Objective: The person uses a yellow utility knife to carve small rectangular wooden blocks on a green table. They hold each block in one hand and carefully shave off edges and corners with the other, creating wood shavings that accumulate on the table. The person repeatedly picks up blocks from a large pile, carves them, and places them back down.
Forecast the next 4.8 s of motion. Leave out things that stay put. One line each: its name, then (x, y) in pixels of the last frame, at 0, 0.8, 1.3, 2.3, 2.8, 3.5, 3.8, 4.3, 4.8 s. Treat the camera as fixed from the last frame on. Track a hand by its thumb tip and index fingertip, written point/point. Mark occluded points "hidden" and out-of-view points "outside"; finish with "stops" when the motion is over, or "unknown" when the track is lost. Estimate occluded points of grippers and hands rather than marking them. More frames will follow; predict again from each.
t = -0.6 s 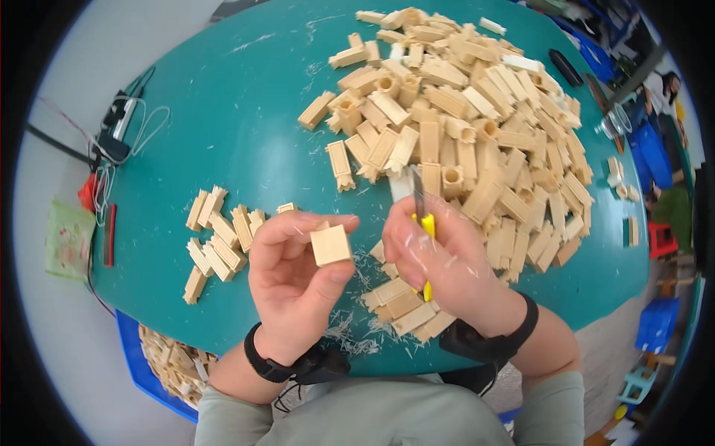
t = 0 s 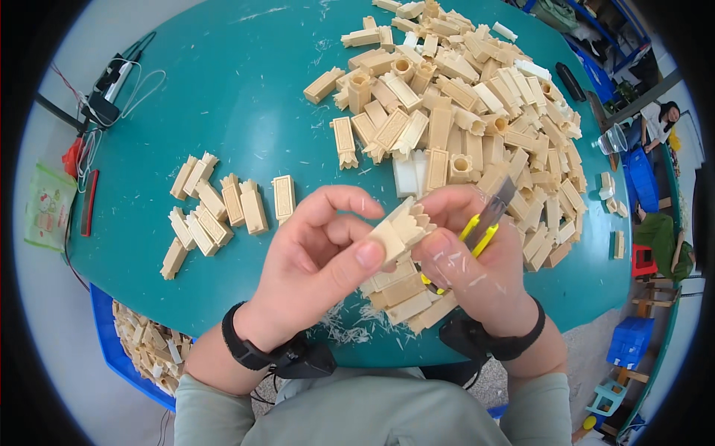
yellow utility knife: (478, 232) (466, 228) (472, 213) (459, 256) (438, 250) (434, 268) (433, 266) (432, 267) (441, 264)
beige rectangular block: (399, 231) (384, 253) (243, 202) stops
beige rectangular block: (345, 142) (345, 142) (345, 142) (386, 237) (371, 231) (350, 238) (349, 247) (354, 252) (360, 253)
left hand: (374, 248)/(376, 205) (398, 282)/(388, 205) (328, 179)/(323, 127) (391, 278)/(384, 199) (386, 256)/(386, 196) (372, 264)/(347, 211) (375, 266)/(342, 219) (377, 274)/(347, 227) (382, 276)/(360, 228)
right hand: (428, 252)/(424, 205) (422, 235)/(412, 213) (446, 201)/(433, 198) (406, 271)/(410, 237) (411, 263)/(422, 249) (396, 284)/(419, 263) (394, 282)/(420, 261) (391, 281)/(421, 263) (402, 281)/(430, 265)

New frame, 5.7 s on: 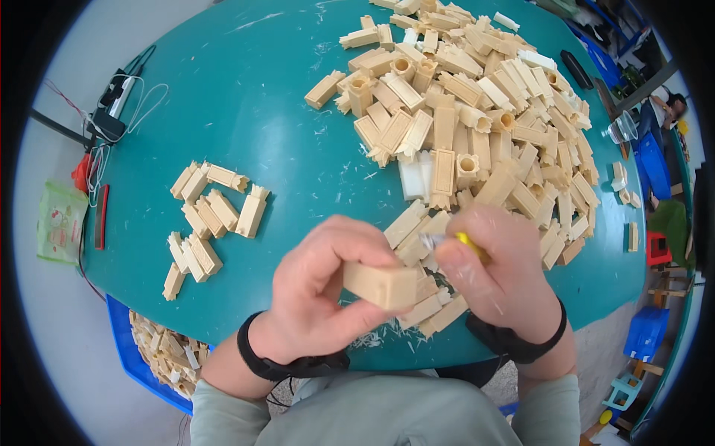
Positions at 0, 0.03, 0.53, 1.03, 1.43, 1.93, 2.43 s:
yellow utility knife: (465, 242) (466, 248) (452, 269) (463, 229) (457, 261) (451, 268) (463, 227)
beige rectangular block: (380, 284) (378, 279) (372, 274) (391, 261) (373, 262) (377, 270) (387, 276)
left hand: (405, 320)/(391, 276) (400, 312)/(387, 266) (388, 296)/(377, 251) (407, 305)/(396, 248) (398, 295)/(379, 233) (393, 298)/(378, 248) (399, 329)/(407, 244)
right hand: (424, 256)/(456, 249) (425, 265)/(457, 255) (416, 292)/(449, 271) (439, 242)/(458, 241) (424, 281)/(446, 268) (415, 293)/(446, 268) (438, 237)/(452, 238)

